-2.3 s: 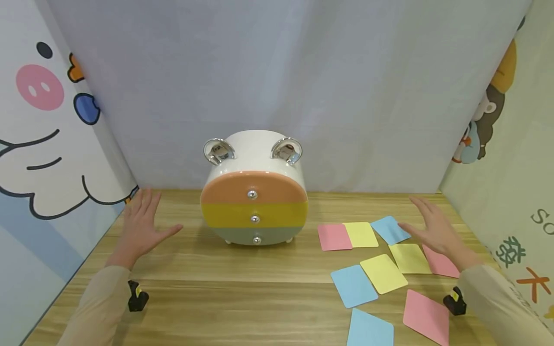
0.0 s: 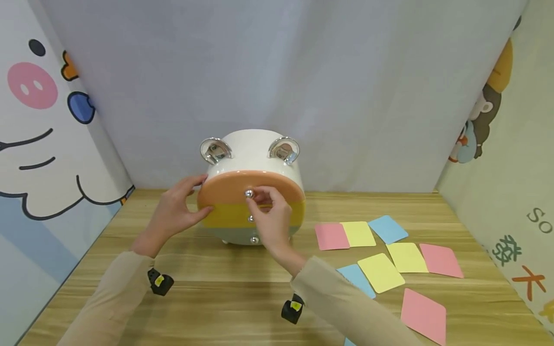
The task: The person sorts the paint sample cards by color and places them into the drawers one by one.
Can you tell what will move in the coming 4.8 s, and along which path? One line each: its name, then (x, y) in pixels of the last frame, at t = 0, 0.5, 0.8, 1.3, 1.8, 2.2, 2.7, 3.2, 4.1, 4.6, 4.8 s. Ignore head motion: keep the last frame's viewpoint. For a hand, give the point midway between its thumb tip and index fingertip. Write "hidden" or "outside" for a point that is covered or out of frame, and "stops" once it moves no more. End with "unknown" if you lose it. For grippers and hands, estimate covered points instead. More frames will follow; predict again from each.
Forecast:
orange drawer with silver knob: (249, 189) (249, 189) (249, 189) (249, 189) (249, 189) (249, 191) (250, 197) (249, 205) (247, 213) stops
right hand: (248, 193) (246, 193) (245, 193) (245, 192) (244, 192) (245, 193) (245, 202) (244, 217) (242, 226) (293, 227) (320, 232)

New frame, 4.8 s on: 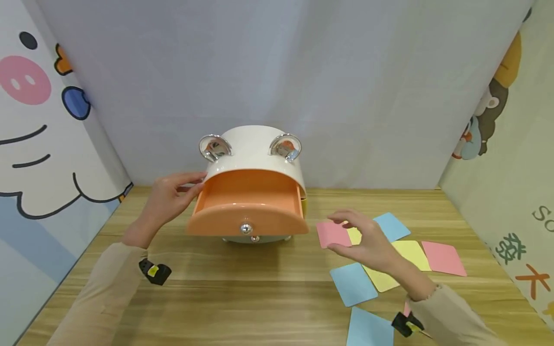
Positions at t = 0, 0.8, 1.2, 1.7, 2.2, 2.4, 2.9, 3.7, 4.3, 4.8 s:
yellow paint sample card: (382, 277) (382, 277) (386, 272) (391, 274) (384, 238) (376, 217) (333, 187) (264, 192) (260, 198) (260, 201)
right hand: (322, 230) (373, 266) (372, 264) (380, 251) (380, 219) (372, 199) (336, 168) (275, 179) (272, 184) (314, 174)

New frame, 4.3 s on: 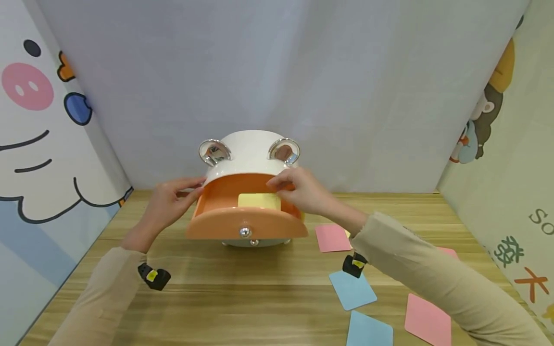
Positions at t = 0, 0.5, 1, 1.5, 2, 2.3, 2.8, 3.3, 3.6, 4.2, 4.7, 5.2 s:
yellow paint sample card: (410, 261) (410, 261) (410, 261) (410, 261) (407, 261) (406, 263) (408, 261) (405, 263) (395, 248) (371, 212) (334, 189) (286, 192)
right hand: (271, 188) (312, 178) (376, 196) (396, 239) (396, 257) (395, 259) (394, 250) (396, 242) (387, 228) (367, 193) (335, 171) (293, 173)

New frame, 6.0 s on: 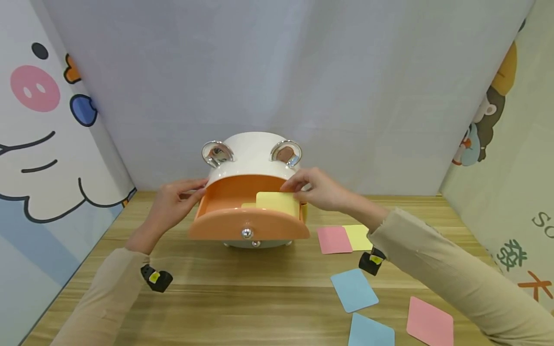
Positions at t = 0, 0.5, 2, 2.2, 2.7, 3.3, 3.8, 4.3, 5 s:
yellow paint sample card: (357, 237) (357, 237) (362, 242) (363, 241) (374, 238) (378, 210) (352, 193) (294, 183) (245, 198)
right hand: (285, 192) (310, 180) (351, 235) (352, 231) (369, 221) (374, 194) (353, 176) (301, 166) (253, 189)

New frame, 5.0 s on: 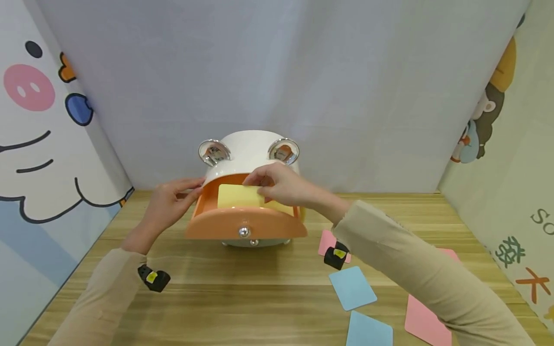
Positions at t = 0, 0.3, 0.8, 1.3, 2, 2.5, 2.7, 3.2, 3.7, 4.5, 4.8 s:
orange drawer with silver knob: (246, 215) (246, 215) (246, 215) (246, 215) (246, 215) (246, 213) (247, 210) (248, 201) (248, 193) stops
right hand: (250, 188) (249, 193) (259, 187) (274, 191) (249, 234) (242, 230) (243, 224) (246, 210) (247, 199) (252, 205) (254, 217)

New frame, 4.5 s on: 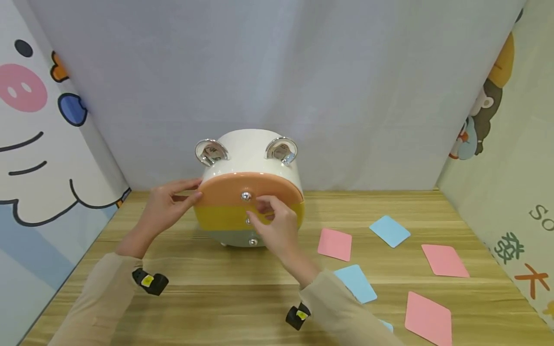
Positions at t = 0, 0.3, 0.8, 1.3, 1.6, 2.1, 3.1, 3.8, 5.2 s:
yellow drawer with silver knob: (249, 217) (249, 217) (249, 217) (250, 217) (249, 217) (248, 219) (247, 234) (246, 243) (246, 244)
right hand: (250, 205) (252, 217) (247, 219) (247, 218) (247, 218) (246, 222) (245, 246) (244, 262) (272, 269)

